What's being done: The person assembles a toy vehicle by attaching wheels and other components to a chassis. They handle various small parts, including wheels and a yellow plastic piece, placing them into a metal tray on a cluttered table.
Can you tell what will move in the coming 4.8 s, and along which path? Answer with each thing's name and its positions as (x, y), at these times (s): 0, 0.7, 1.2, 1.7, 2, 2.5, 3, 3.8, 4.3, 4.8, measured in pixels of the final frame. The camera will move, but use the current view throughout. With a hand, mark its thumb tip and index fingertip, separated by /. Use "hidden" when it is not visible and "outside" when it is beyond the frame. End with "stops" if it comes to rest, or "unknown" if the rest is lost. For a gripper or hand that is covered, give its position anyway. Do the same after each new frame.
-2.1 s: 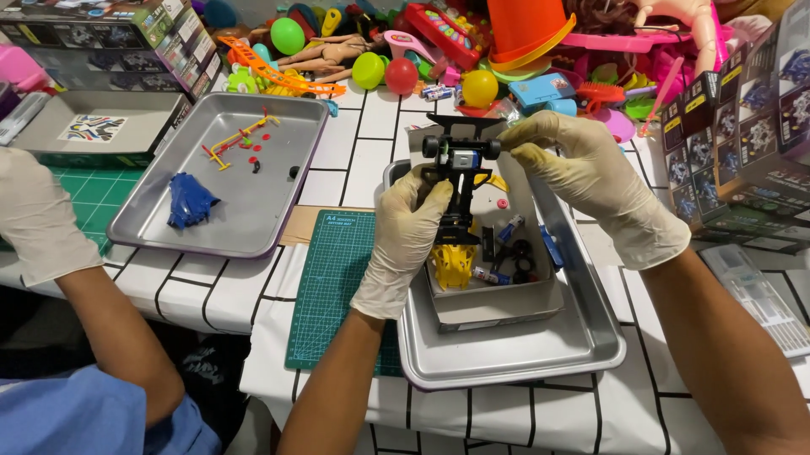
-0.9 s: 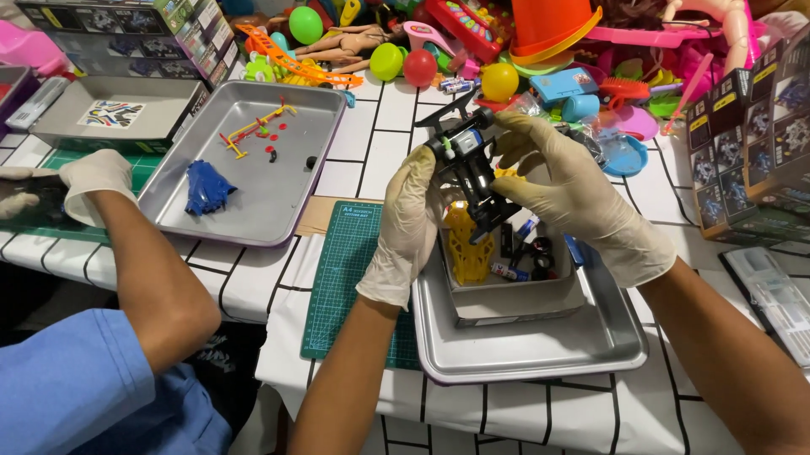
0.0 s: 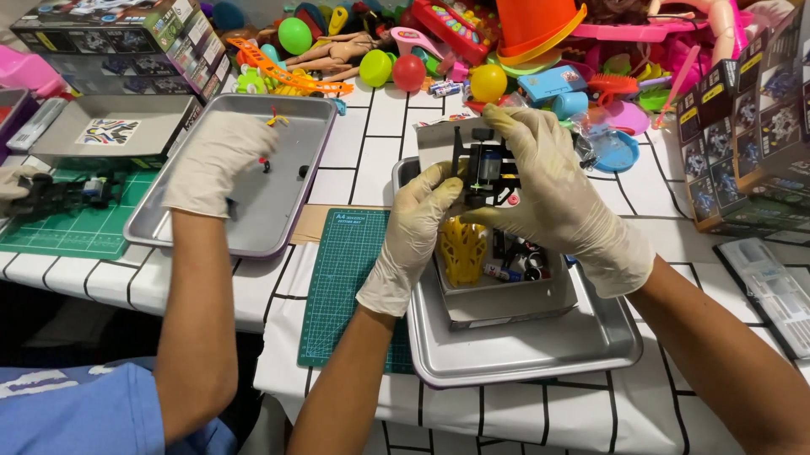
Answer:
black toy car chassis: (487, 168) (490, 171) (483, 175) (497, 191) (500, 196) (499, 206) (486, 194) (483, 159) (489, 187) (489, 166)
left hand: (458, 180)/(472, 163) (461, 184)/(473, 164) (453, 175)/(464, 163) (455, 178)/(460, 160) (453, 176)/(462, 160) (457, 179)/(465, 162) (431, 168)/(440, 154) (454, 176)/(445, 141) (454, 176)/(448, 154) (456, 176)/(435, 157)
right hand: (467, 215)/(489, 113) (465, 209)/(490, 127) (461, 225)/(486, 126) (513, 149)/(503, 104) (526, 145)/(506, 106) (508, 164)/(500, 152) (510, 190)/(503, 172) (518, 143)/(512, 133) (505, 158)/(500, 154) (527, 146)/(526, 95)

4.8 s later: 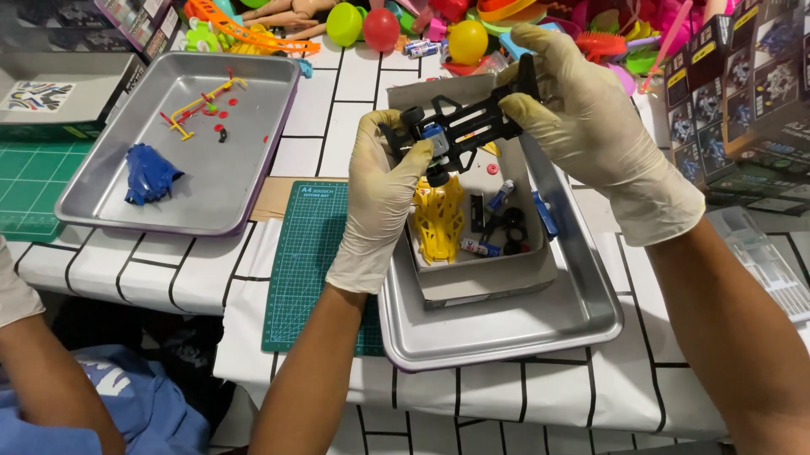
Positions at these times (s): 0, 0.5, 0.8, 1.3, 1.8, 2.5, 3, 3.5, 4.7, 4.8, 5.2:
black toy car chassis: (466, 126) (484, 143) (486, 154) (481, 154) (463, 146) (466, 140) (448, 130) (425, 107) (409, 88) stops
yellow toy car body shell: (438, 220) (438, 220) (438, 220) (438, 220) (438, 220) (438, 220) (438, 220) (438, 220) (432, 222) (436, 220) (457, 221)
left hand: (430, 139)/(406, 117) (449, 160)/(447, 135) (467, 177)/(469, 137) (476, 189)/(464, 135) (474, 177)/(460, 127) (473, 171)/(457, 124) (465, 169)/(451, 118) (444, 140)/(420, 94) (417, 112)/(396, 70) stops
right hand: (508, 103)/(507, 42) (513, 97)/(506, 42) (510, 105)/(499, 56) (496, 116)/(482, 81) (529, 93)/(527, 29) unknown

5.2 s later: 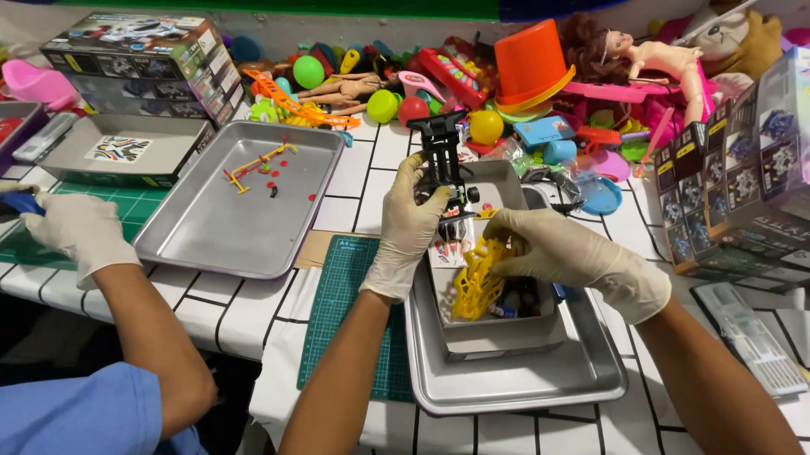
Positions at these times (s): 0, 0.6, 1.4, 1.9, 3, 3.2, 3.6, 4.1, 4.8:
black toy car chassis: (443, 162) (448, 158) (453, 166) (444, 158) (450, 164) (456, 170) (470, 174) (472, 174) (482, 182)
yellow toy car body shell: (480, 278) (471, 263) stops
left hand: (447, 188)/(429, 152) (450, 189)/(430, 148) (456, 192)/(446, 162) (455, 195)/(445, 159) (446, 190)/(442, 162) (444, 187)/(448, 166) (467, 202)/(458, 171) (464, 205)/(455, 170) (474, 206)/(467, 172)
right hand: (487, 272)/(489, 235) (510, 231)/(507, 209) (511, 225)/(509, 214) (518, 214)/(521, 206) (523, 223)/(522, 209) (510, 217)/(510, 194) (483, 212)/(487, 195) (511, 198)/(502, 202) (499, 217)/(504, 196)

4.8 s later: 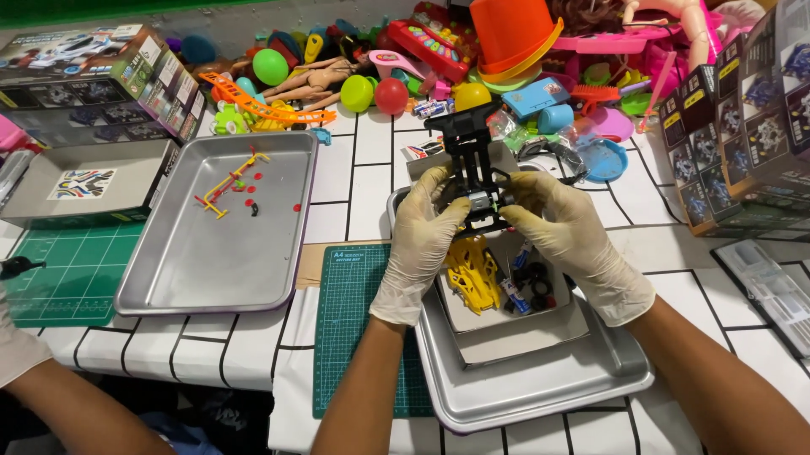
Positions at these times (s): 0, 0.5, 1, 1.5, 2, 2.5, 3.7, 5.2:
black toy car chassis: (475, 171) (477, 186) (514, 217) (507, 192) (506, 218) (499, 226) (473, 197) (438, 190)
left hand: (469, 199)/(456, 162) (440, 209)/(442, 186) (466, 208)/(500, 176) (487, 212)/(487, 177) (501, 224)/(492, 186) (496, 216)/(485, 195) (468, 195)/(451, 180) (429, 176)/(410, 168)
right hand: (498, 207)/(500, 183) (528, 179)/(527, 163) (550, 166)/(555, 149) (564, 152)/(555, 141) (528, 184)/(539, 160) (519, 200)/(526, 163) (524, 183)/(523, 182) (501, 184)/(501, 157)

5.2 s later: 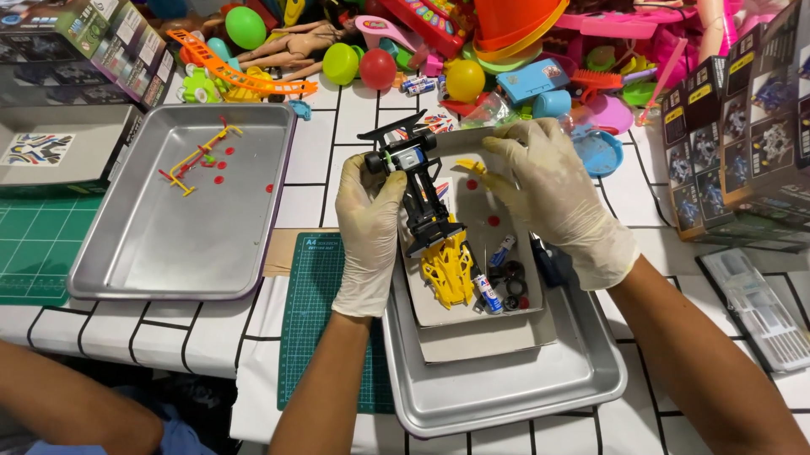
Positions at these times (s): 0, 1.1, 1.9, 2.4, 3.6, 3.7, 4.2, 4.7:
black toy car chassis: (418, 185) (358, 174) (390, 178) (383, 177) (395, 183) stops
yellow toy car body shell: (447, 268) (465, 227) (463, 192) stops
left hand: (408, 168)/(388, 159) (345, 164)/(324, 160) (379, 171)/(360, 161) (374, 169)/(356, 156) (385, 175)/(367, 163) (385, 175)/(367, 162) (385, 172)/(367, 157) (380, 172)/(365, 155)
right hand: (489, 178)/(490, 149) (473, 220)/(478, 177) (476, 257)/(464, 243) (474, 237)/(469, 220) (496, 266)/(489, 264) (493, 268)/(491, 264) (489, 266)/(486, 261) (517, 217)/(531, 219)

